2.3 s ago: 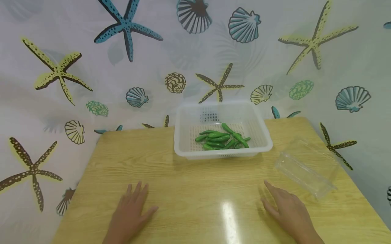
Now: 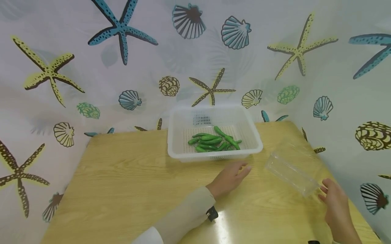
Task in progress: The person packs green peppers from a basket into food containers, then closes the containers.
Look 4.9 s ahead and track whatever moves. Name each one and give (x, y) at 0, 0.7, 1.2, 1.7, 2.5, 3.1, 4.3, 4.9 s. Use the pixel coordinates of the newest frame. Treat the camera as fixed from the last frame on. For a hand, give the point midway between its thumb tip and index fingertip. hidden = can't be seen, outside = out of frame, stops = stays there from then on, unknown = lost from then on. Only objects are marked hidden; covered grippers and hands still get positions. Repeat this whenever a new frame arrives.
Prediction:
clear plastic clamshell container: (296, 169) (295, 171) (297, 172) (294, 176) (297, 175) (287, 185) (257, 201) (232, 198)
left hand: (248, 163) (268, 151) (269, 156) (263, 166) (259, 173) (251, 184) (228, 211) (210, 205)
right hand: (318, 173) (308, 178) (314, 178) (313, 178) (310, 182) (304, 190) (278, 200) (253, 191)

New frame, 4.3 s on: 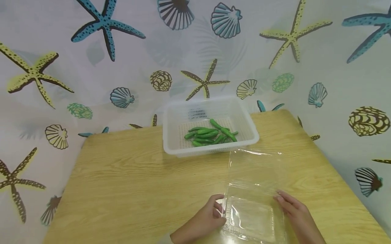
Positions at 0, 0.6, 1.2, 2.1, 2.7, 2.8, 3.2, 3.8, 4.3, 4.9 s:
clear plastic clamshell container: (254, 193) (230, 191) (213, 195) (202, 195) (203, 196) (203, 196) (203, 196) (202, 197) (192, 198) (188, 197)
left hand: (225, 204) (208, 199) (192, 194) (178, 191) (178, 188) (178, 188) (178, 189) (179, 190) (168, 194) (163, 194)
right hand: (275, 190) (250, 183) (232, 185) (223, 185) stops

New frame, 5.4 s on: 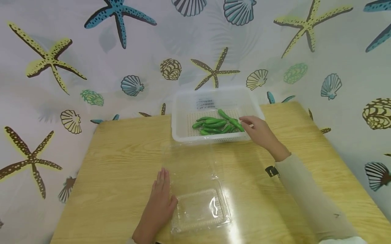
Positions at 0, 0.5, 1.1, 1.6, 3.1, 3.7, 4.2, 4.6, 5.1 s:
green pepper: (237, 125) (237, 125) (235, 123) (235, 122) (236, 112) (228, 113) (215, 144) (210, 170) (207, 182)
right hand: (239, 121) (233, 117) (233, 118) (231, 119) (233, 112) (224, 113) (210, 145) (204, 169) (202, 181)

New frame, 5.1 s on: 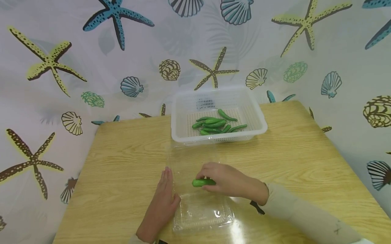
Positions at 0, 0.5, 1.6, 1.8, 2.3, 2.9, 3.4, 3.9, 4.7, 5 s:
green pepper: (205, 182) (202, 192) (198, 195) (196, 196) (194, 197) (194, 196) (193, 198) (193, 194) (205, 198) (205, 198)
right hand: (201, 181) (199, 190) (198, 191) (200, 192) (199, 192) (199, 191) (198, 195) (199, 193) (202, 172) (210, 154)

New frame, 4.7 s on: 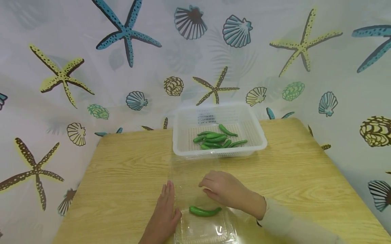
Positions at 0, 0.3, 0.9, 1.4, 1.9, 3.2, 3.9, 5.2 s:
green pepper: (216, 140) (216, 140) (216, 140) (216, 140) (214, 140) (215, 139) (221, 139) (211, 182)
right hand: (203, 185) (211, 167) (219, 143) (223, 139) (225, 143) (223, 144) (228, 139) (214, 184)

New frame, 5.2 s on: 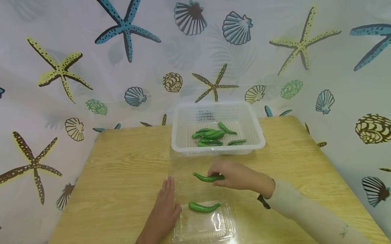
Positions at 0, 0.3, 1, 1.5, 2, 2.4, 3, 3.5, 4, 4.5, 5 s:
green pepper: (204, 209) (204, 209) (204, 209) (204, 209) (198, 206) stops
green pepper: (209, 179) (206, 191) (202, 214) stops
right hand: (212, 180) (210, 192) (208, 210) (208, 212) (208, 211) (208, 211) (207, 211) (207, 210) (206, 210) (205, 195) (213, 160)

